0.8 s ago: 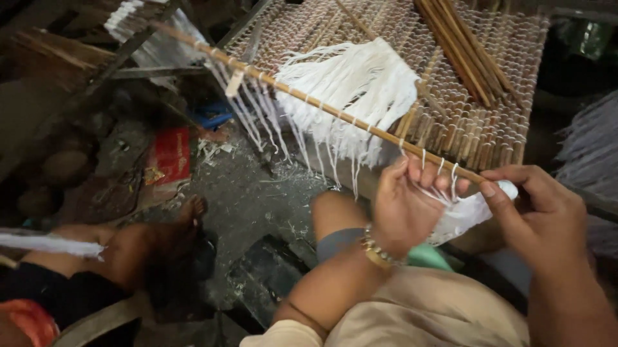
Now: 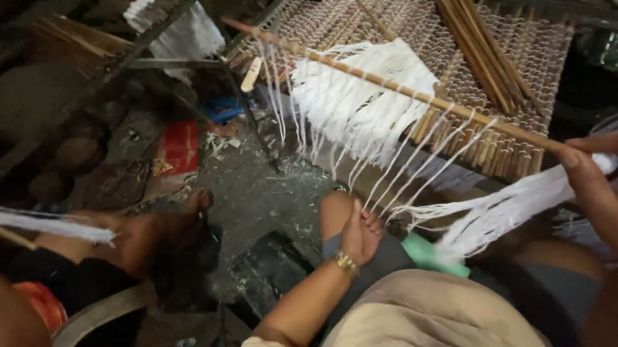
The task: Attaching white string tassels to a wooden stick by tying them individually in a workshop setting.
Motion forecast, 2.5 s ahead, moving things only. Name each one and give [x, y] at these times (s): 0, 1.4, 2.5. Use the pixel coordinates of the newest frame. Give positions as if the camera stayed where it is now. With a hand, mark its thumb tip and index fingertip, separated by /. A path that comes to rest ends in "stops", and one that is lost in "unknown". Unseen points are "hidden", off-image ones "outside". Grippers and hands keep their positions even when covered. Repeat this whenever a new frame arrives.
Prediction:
wooden stick with tied white strings: [406, 92] [332, 114] [269, 143]
small bundle of white strings: [512, 207] [474, 210] [506, 133]
left hand: [356, 200]/[364, 218] [441, 185]/[446, 188] [399, 176]/[415, 176]
right hand: [567, 151]/[568, 146] [511, 195]/[491, 184] [474, 194]/[467, 181]

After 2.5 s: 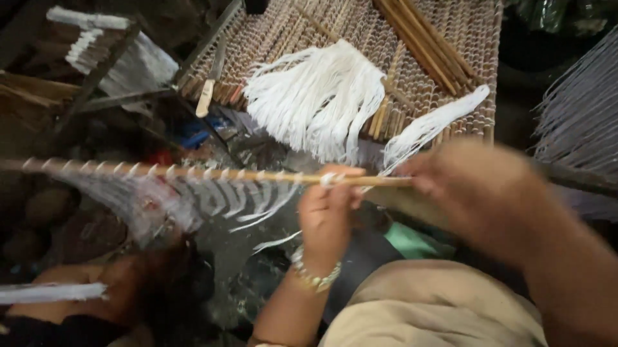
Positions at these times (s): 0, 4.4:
left hand: [345, 181]/[363, 177] [382, 279]/[377, 259]
right hand: [416, 187]/[408, 175] outside

